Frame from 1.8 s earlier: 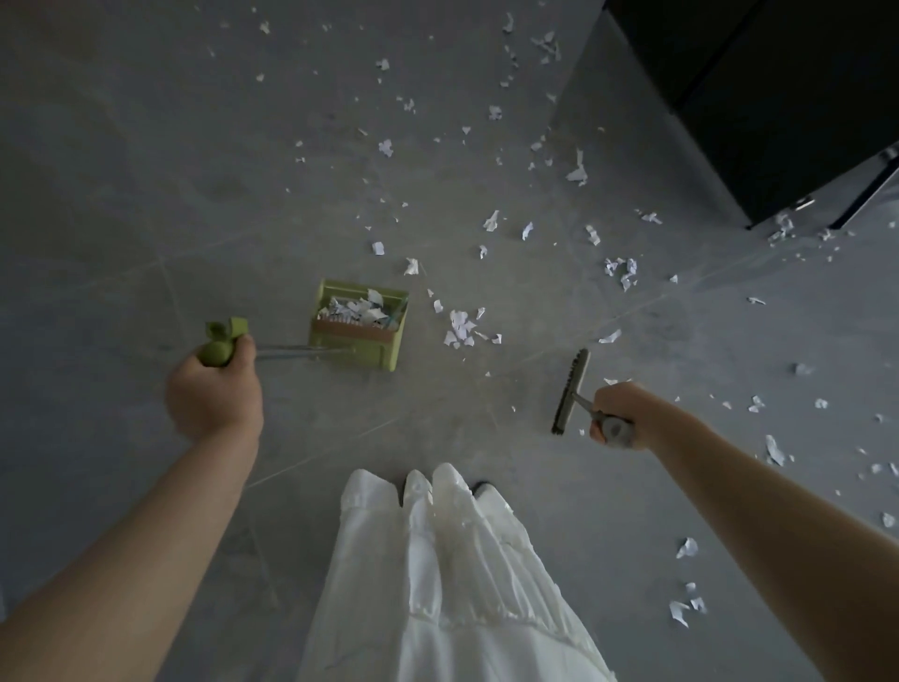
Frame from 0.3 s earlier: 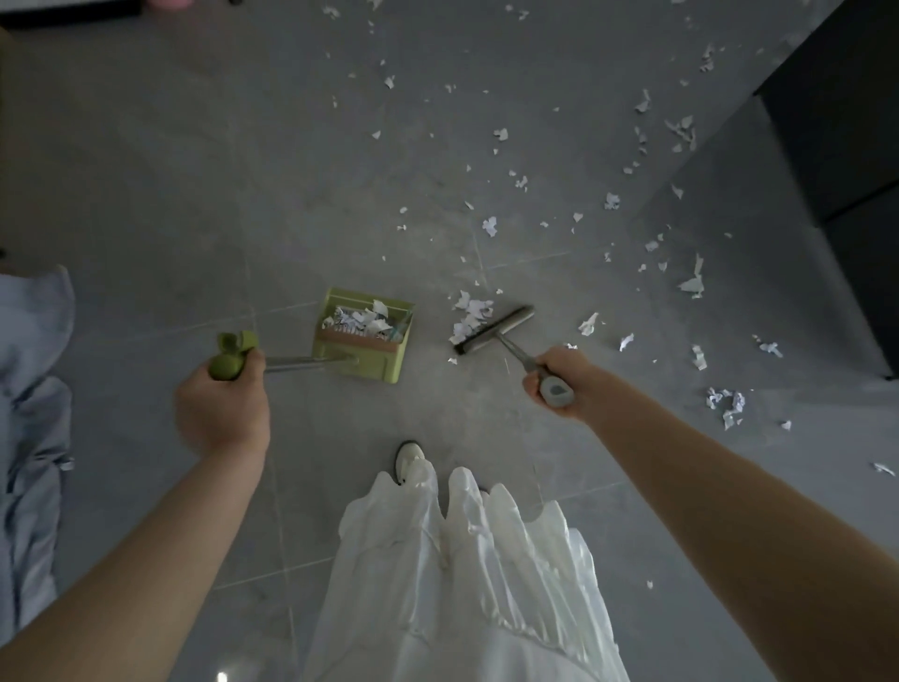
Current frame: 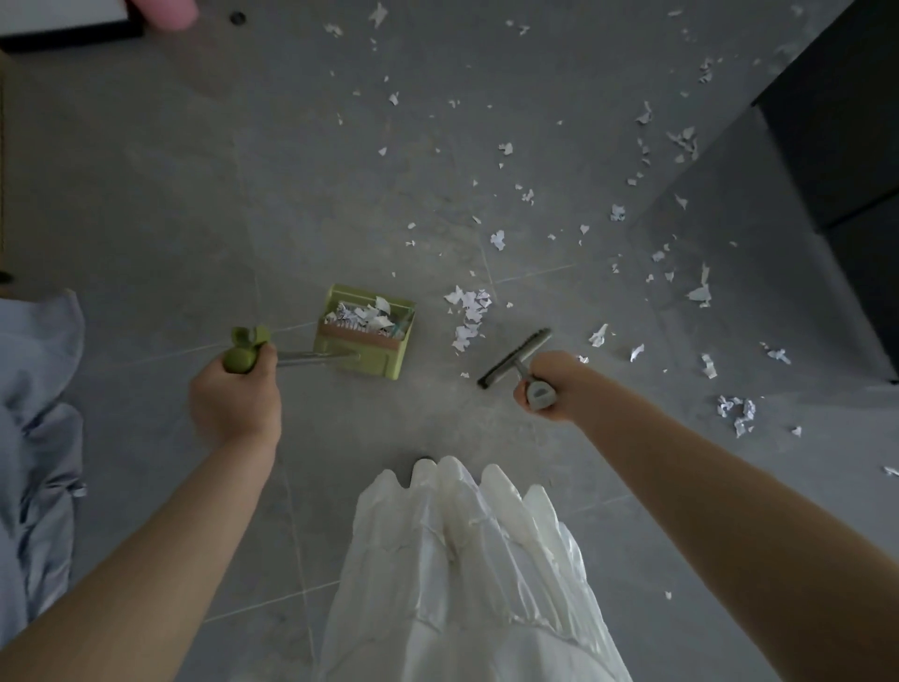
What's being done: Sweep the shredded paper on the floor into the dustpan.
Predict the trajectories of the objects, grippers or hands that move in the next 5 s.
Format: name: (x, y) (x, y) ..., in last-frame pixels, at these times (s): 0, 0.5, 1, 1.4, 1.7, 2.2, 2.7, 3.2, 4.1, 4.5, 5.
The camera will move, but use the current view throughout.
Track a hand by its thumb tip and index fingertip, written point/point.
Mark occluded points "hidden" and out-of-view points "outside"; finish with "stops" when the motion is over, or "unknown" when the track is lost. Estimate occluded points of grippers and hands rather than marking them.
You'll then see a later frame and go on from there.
green long-handled dustpan: (361, 340) (340, 317) (334, 308) (351, 267) (375, 242) (371, 171) (330, 138) (280, 110) (232, 67) (248, 52) (309, 22)
gray long-handled broom: (521, 367) (460, 357) (495, 309) (573, 341) (578, 329) (507, 206) (484, 168) (414, 160) (352, 114) (369, 133) (444, 57)
pile of white shredded paper: (471, 312) (471, 312) (471, 312) (471, 312) (471, 312) (471, 312) (453, 182) (357, 51) (357, 51) (357, 51) (400, 77)
left hand: (263, 343)/(258, 369) (232, 326)/(228, 353) (230, 306)/(228, 338) (249, 259)/(239, 292) (270, 222)/(259, 252) (263, 160)/(257, 189) (236, 121)/(231, 156) (177, 93)/(176, 126) (138, 39)/(140, 77) (154, 24)/(152, 61) outside/(216, 35)
right hand: (536, 380)/(530, 367) (478, 359)/(474, 349) (523, 340)/(517, 328) (576, 357)/(569, 338) (578, 340)/(571, 328) (510, 210)/(506, 198) (507, 186)/(502, 172) (415, 151)/(416, 138) (393, 140)/(395, 137) (423, 145)/(424, 155) (509, 61)/(501, 71)

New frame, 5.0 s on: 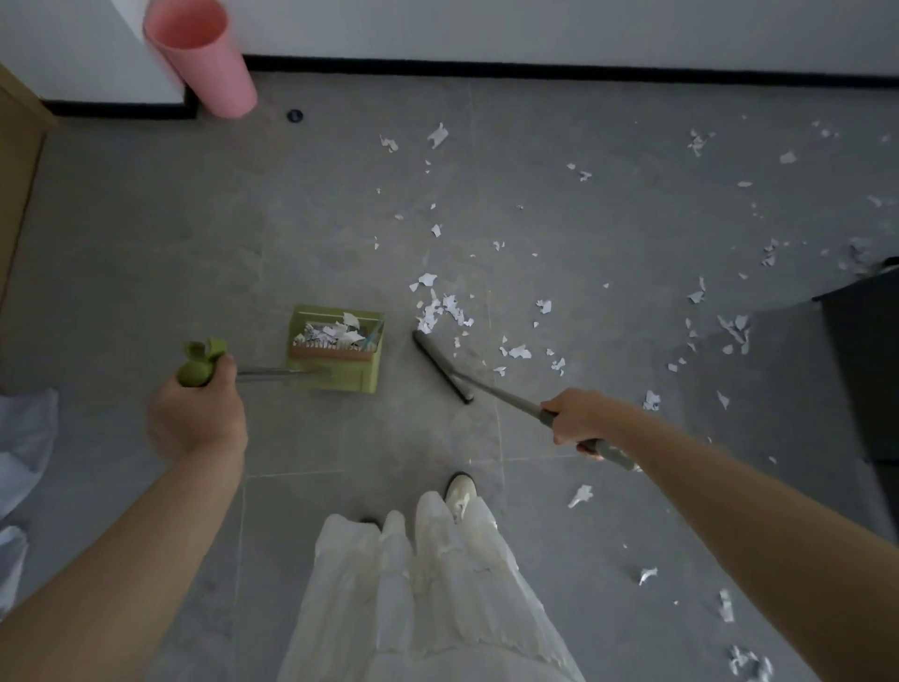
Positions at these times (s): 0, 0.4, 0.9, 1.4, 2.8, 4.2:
green long-handled dustpan: (333, 357) (370, 325) (358, 303) (348, 276) (288, 226) (330, 101)
gray long-handled broom: (489, 389) (535, 374) (534, 404) (486, 418) (412, 264) (458, 97)
pile of white shredded paper: (440, 308) (445, 303) (445, 303) (445, 303) (421, 281) (413, 160)
left hand: (225, 353)/(213, 385) (265, 322)/(255, 349) (277, 270)/(262, 296) (284, 236)/(270, 261) (202, 190)/(191, 212) (246, 68)/(238, 101)
right hand: (566, 433)/(554, 427) (615, 414)/(610, 408) (595, 454)/(594, 460) (511, 451)/(499, 448) (427, 313)/(424, 308) (467, 129)/(465, 118)

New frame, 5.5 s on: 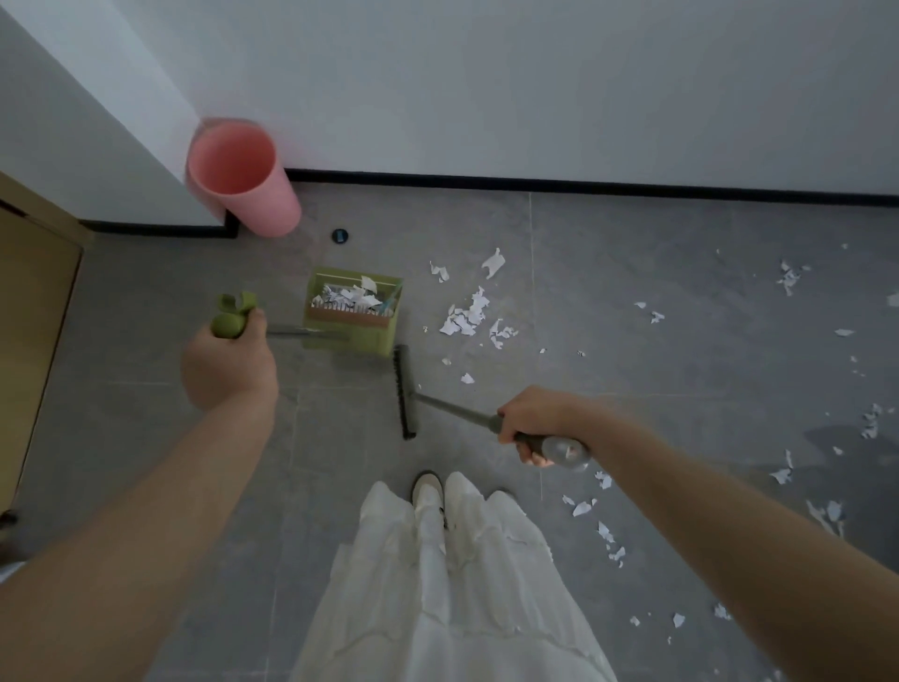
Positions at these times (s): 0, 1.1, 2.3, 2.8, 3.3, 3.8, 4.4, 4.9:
green long-handled dustpan: (350, 321) (415, 234) (488, 197) (500, 190) (495, 211) (491, 229) (499, 229) (491, 247)
gray long-handled broom: (444, 405) (529, 228) (613, 139) (631, 176) (608, 201) (622, 216) (571, 244) (602, 252)
pile of white shredded paper: (469, 315) (504, 255) (564, 210) (564, 210) (555, 202) (548, 197) (520, 208) (503, 252)
left hand: (252, 308)/(248, 334) (327, 242)/(311, 282) (405, 194)/(392, 227) (427, 180)/(415, 210) (428, 192)/(413, 210) (444, 210)/(429, 222) (459, 213)/(445, 224) (444, 223)/(432, 232)
right hand: (509, 440)/(501, 438) (582, 245)/(576, 255) (648, 147)/(652, 139) (667, 200)/(670, 207) (671, 218)/(666, 229) (666, 246)/(659, 260) (621, 283)/(618, 287) (651, 289)/(648, 292)

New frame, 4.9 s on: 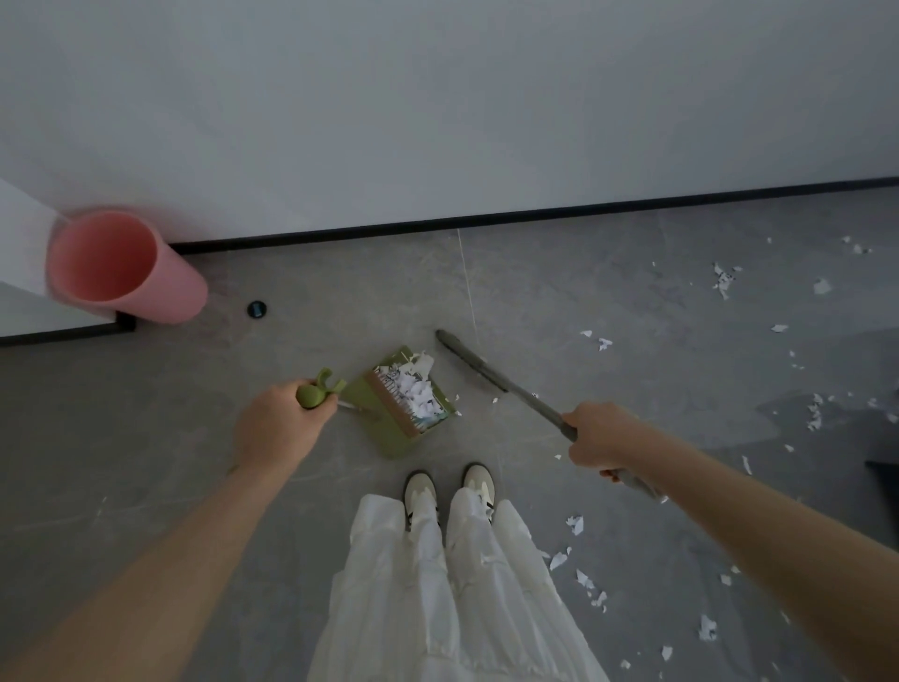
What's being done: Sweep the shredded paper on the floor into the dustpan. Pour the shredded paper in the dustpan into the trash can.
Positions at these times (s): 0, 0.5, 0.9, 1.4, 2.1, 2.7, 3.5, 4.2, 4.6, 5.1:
green long-handled dustpan: (395, 405) (395, 413) (387, 417) (385, 414) (371, 390) (295, 320) (196, 171) outside outside outside
gray long-handled broom: (523, 394) (576, 412) (533, 423) (456, 429) (438, 411) (376, 310) (299, 80) outside outside outside
pile of white shredded paper: (414, 391) (413, 399) (406, 402) (405, 403) (384, 379) (313, 307) (192, 186) outside outside outside
left hand: (332, 392)/(319, 402) (318, 409)/(303, 412) (315, 419)/(301, 419) (320, 426)/(310, 428) (321, 405)/(308, 427) (211, 319)/(208, 356) outside outside outside outside
right hand: (581, 443)/(579, 440) (608, 462)/(614, 466) (567, 480)/(569, 495) (489, 486)/(496, 497) (484, 471)/(487, 469) (448, 352)/(447, 346) (424, 76)/(418, 89) outside outside outside

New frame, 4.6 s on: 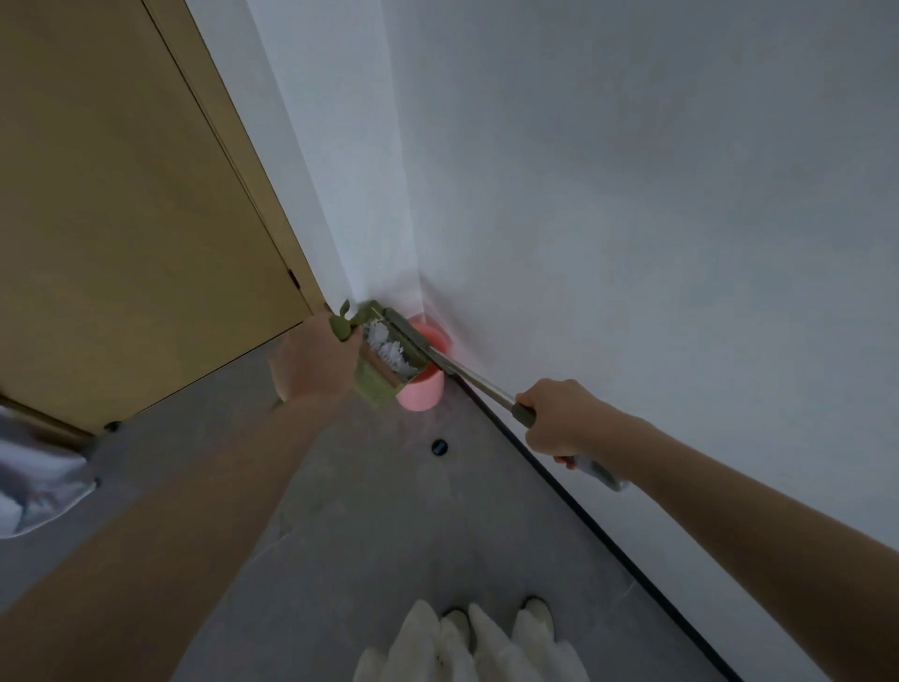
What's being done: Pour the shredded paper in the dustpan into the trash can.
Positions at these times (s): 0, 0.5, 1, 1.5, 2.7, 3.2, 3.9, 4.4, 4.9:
green long-handled dustpan: (384, 360) (428, 323) (423, 299) (423, 306) (431, 312) (421, 308) (419, 311) (423, 308) (426, 305)
gray long-handled broom: (471, 377) (514, 344) (503, 326) (501, 333) (492, 348) (487, 347) (489, 352) (486, 343) (503, 350)
pile of white shredded paper: (391, 350) (410, 340) (418, 317) (424, 322) (434, 330) (429, 336) (425, 352) stops
left hand: (359, 325)/(342, 348) (423, 317)/(402, 330) (446, 322)/(427, 332) (450, 356)/(439, 351) (455, 386)/(463, 367) (447, 382)/(455, 375) (459, 403)/(462, 392) (463, 389)/(470, 370) (488, 401)/(490, 388)
right hand: (543, 428)/(535, 432) (568, 384)/(560, 388) (548, 363)/(546, 367) (530, 363)/(532, 364) (515, 382)/(518, 385) (520, 380)/(519, 375) (516, 382)/(517, 374) (506, 386)/(511, 391) (539, 415)/(536, 416)

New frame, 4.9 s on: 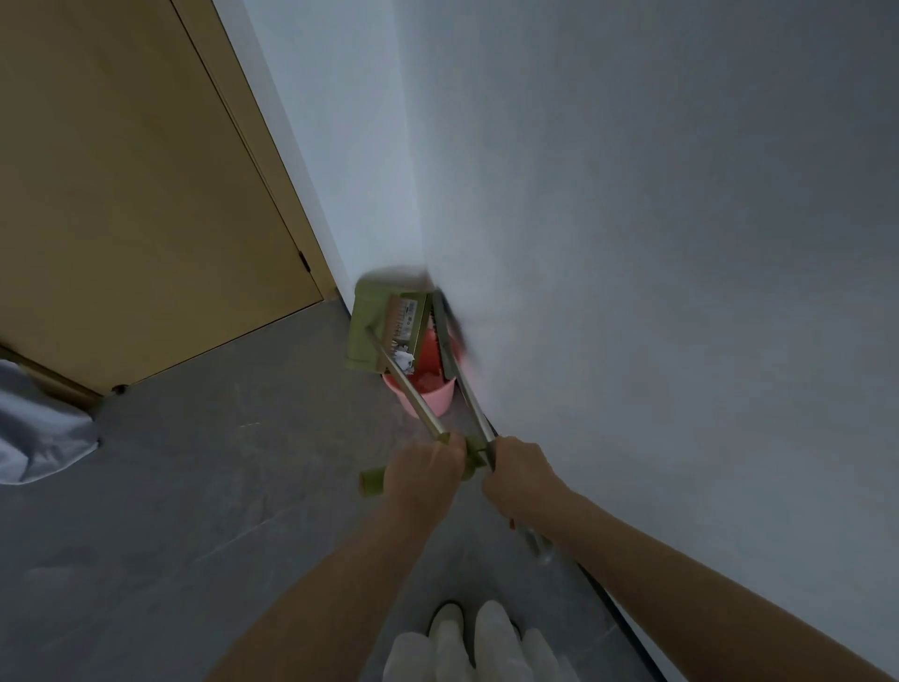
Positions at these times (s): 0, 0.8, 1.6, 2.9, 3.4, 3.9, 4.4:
green long-handled dustpan: (386, 328) (392, 335) (394, 333) (350, 340) (371, 444) (411, 493) (397, 528)
gray long-handled broom: (466, 389) (473, 390) (478, 387) (463, 377) (469, 398) (494, 461) (470, 489)
pile of white shredded paper: (406, 361) (410, 372) (425, 385) stops
left hand: (442, 447)/(449, 429) (439, 446)/(455, 416) (426, 498)/(435, 480) (381, 365)/(383, 360) (321, 355)/(319, 349) (385, 397)/(380, 398) (408, 403)/(387, 401)
right hand: (495, 473)/(492, 473) (504, 467)/(506, 461) (511, 472)/(514, 464) (510, 451)/(511, 454) (516, 442)/(519, 452) (522, 492)/(537, 503) (516, 517)/(510, 520)

